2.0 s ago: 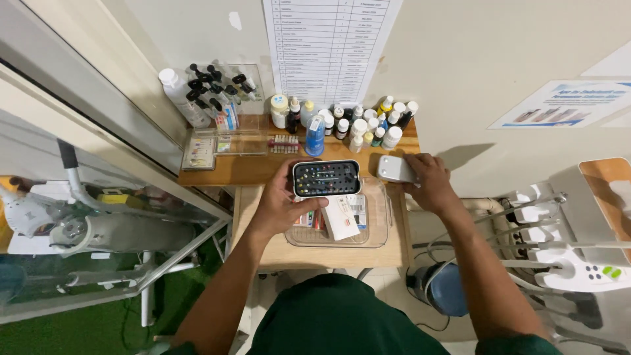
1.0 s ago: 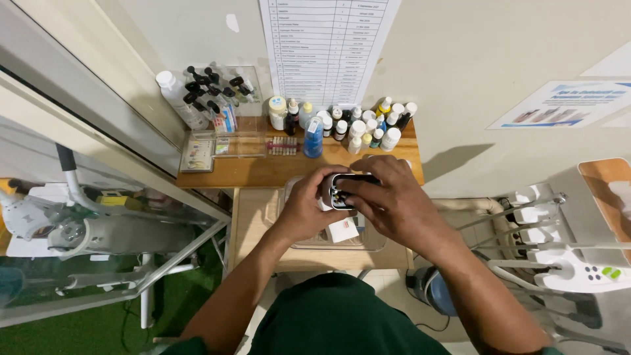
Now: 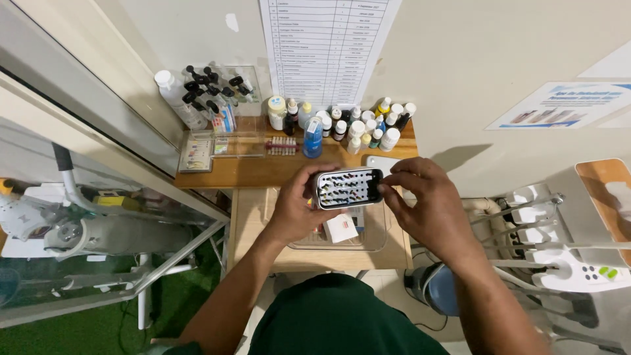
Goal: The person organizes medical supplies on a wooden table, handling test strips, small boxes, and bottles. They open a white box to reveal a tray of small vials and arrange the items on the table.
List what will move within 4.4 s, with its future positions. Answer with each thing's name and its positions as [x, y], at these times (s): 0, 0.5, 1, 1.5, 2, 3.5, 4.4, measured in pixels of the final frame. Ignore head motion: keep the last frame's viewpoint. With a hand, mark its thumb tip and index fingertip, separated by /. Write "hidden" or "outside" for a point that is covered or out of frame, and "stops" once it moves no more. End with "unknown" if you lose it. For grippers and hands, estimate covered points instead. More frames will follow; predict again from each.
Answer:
white dental bur holder box: [349, 188] [341, 182] [352, 186] [356, 178] [359, 177] stops
left hand: [345, 211]/[334, 168] [339, 206]/[325, 166] [344, 206]/[347, 164] [352, 204]/[340, 157] [353, 207]/[336, 158] [357, 204]/[340, 158] [362, 208]/[345, 160]
right hand: [382, 192]/[384, 183] [381, 190]/[380, 176] [386, 181]/[379, 163] [384, 182]/[388, 163] [404, 175]/[402, 167] [385, 174]/[381, 162] [383, 188]/[376, 175]

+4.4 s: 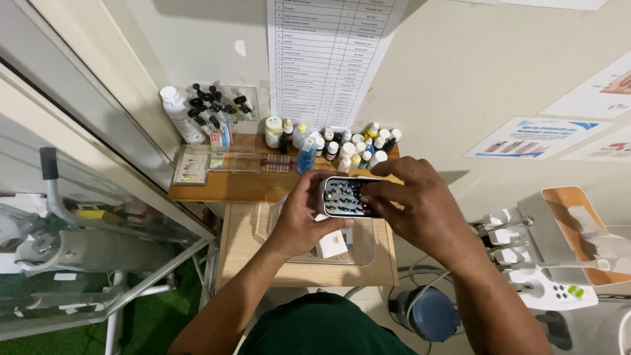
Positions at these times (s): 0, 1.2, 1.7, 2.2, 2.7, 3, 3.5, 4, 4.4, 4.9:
small dark dental bur: hidden hidden hidden hidden hidden hidden [387, 172] [408, 168] [382, 175] [383, 177]
right hand: [372, 204]/[366, 191] [373, 216]/[370, 206] [388, 188]/[395, 170] [394, 184]/[395, 174] [395, 191]/[384, 183] [384, 189]/[387, 176] [392, 182]/[390, 170] [418, 166]/[413, 159] [395, 180]/[387, 173] [396, 180]/[390, 173]

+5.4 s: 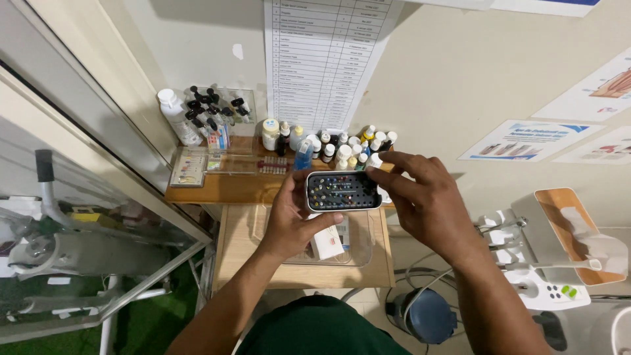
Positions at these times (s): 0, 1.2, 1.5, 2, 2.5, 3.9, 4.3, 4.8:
white dental bur holder box: [342, 191] [323, 187] [320, 188] [328, 188] [329, 196] [341, 191] stops
white box lid: [385, 195] [374, 191] [369, 188] [374, 199] stops
silver dental bur: hidden hidden hidden hidden hidden [380, 150] [435, 128] [403, 162]
left hand: [339, 217]/[321, 174] [320, 212]/[300, 171] [317, 212]/[297, 171] [321, 215]/[305, 170] [334, 223]/[317, 180] [337, 219]/[320, 175] [336, 221]/[320, 178] [333, 221]/[313, 177]
right hand: [386, 189]/[370, 173] [376, 203]/[378, 176] [374, 207]/[374, 176] [379, 183]/[382, 168] [328, 216]/[324, 207] [388, 148]/[384, 149] [454, 132]/[451, 130] [415, 164]/[413, 162]

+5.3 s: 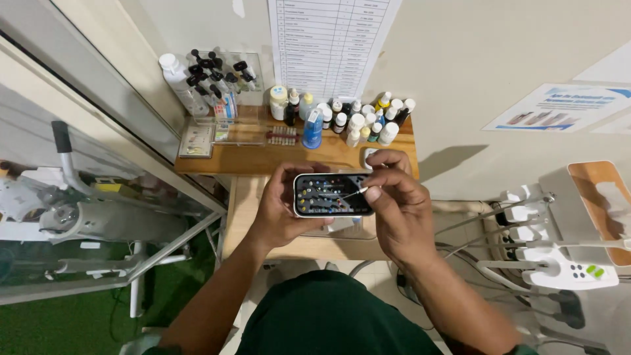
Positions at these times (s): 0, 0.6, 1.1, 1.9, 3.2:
white dental bur holder box: [333, 194] [345, 203] [345, 202] [342, 181] [340, 157]
silver dental bur: [355, 192] [340, 205] hidden hidden hidden
left hand: [328, 222]/[311, 173] [335, 230]/[321, 181] [336, 228]/[320, 180] [340, 210]/[325, 167] [348, 184]/[333, 141]
right hand: [369, 193]/[367, 189] [352, 218]/[354, 209] [335, 227]/[338, 216] [339, 214]/[329, 195] [339, 157]/[336, 149]

